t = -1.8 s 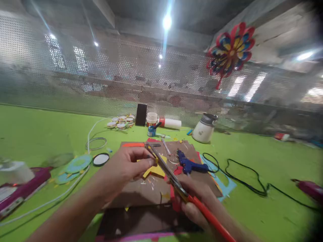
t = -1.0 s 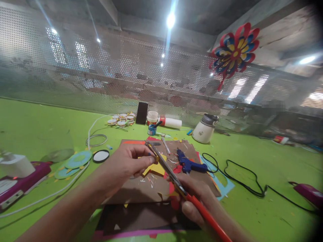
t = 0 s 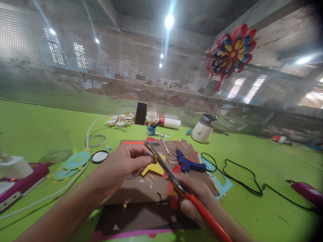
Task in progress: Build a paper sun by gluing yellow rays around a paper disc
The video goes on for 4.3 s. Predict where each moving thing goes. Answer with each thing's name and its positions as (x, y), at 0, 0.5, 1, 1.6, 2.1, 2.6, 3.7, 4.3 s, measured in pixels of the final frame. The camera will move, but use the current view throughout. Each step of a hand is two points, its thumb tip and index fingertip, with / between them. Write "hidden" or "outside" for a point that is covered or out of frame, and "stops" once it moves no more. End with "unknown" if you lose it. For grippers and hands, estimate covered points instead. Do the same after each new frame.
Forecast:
scissors with red and yellow handles: (180, 188) (180, 188) (180, 189) (186, 169) (188, 174) (193, 172) (190, 176) (188, 174)
small yellow paper strip: (155, 159) (155, 159) (154, 159) (158, 162) (175, 189) (173, 180) (175, 183) (173, 180)
left hand: (155, 158)/(155, 164) (156, 158)/(156, 164) (155, 159)/(156, 164) (158, 161)/(157, 168) (181, 194)/(174, 204) (171, 179)/(164, 187) (175, 177)/(173, 182) (174, 175)/(170, 181)
right hand: (178, 203)/(167, 187) (178, 202)/(166, 187) (175, 203)/(168, 189) (180, 176)/(177, 169) (177, 188)/(174, 172) (182, 180)/(182, 168) (179, 186)/(179, 171) (177, 184)/(177, 170)

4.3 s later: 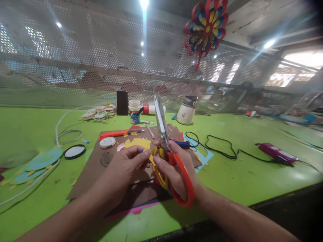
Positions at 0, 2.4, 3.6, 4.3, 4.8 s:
scissors with red and yellow handles: (166, 148) (176, 145) (154, 170) stops
small yellow paper strip: (152, 157) (103, 148) (107, 129) stops
left hand: (153, 152)/(150, 159) (105, 149)/(102, 141) (108, 127)/(107, 129) (109, 127)/(104, 131) (108, 127)/(104, 131)
right hand: (155, 159)/(155, 147) (168, 137)/(164, 145) (145, 186)/(145, 168) (143, 185)/(144, 170) (142, 184)/(146, 174)

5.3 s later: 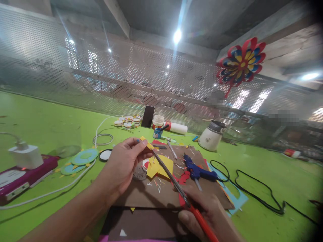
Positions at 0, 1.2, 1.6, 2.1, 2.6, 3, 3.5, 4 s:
right hand: (177, 213)/(174, 199) (177, 214)/(174, 203) (177, 215)/(173, 199) (177, 214)/(176, 210) (180, 215)/(176, 208) (185, 218)/(180, 216) (185, 217)/(179, 214) (185, 219)/(181, 217)

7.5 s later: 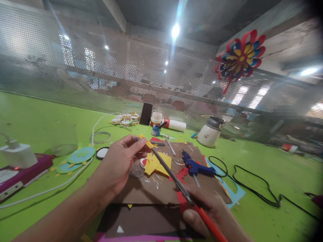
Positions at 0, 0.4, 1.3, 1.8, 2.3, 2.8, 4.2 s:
right hand: (183, 211)/(174, 201) (182, 211)/(174, 203) (179, 211)/(176, 207) (179, 211)/(179, 212) (184, 213)/(179, 212) (184, 219)/(184, 217) (182, 220)/(186, 222)

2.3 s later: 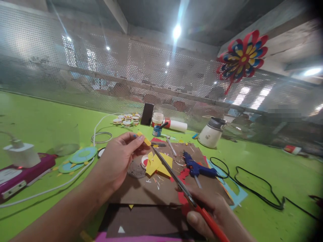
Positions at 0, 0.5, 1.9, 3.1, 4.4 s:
small yellow paper strip: (145, 140) (148, 143) stops
left hand: (147, 138)/(145, 141) (151, 140)/(147, 144) stops
right hand: (185, 214)/(181, 213) (186, 220)/(185, 218) (184, 221)/(188, 223) (185, 218)/(181, 206) (183, 215)/(182, 211)

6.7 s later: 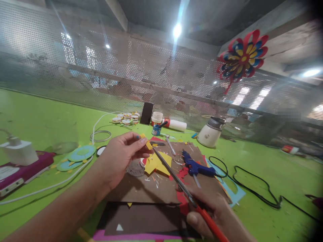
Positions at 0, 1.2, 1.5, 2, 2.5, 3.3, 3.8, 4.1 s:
scissors with red and yellow handles: (190, 198) (191, 201) (192, 202) (191, 203) (191, 201) (191, 199) (180, 201) (192, 197)
right hand: (185, 215)/(183, 213) (183, 217)/(184, 217) (182, 219)/(185, 218) (183, 221)/(187, 222) (182, 220)/(188, 223) (182, 218)/(181, 209) (181, 221)/(177, 203) (182, 204)/(181, 194)

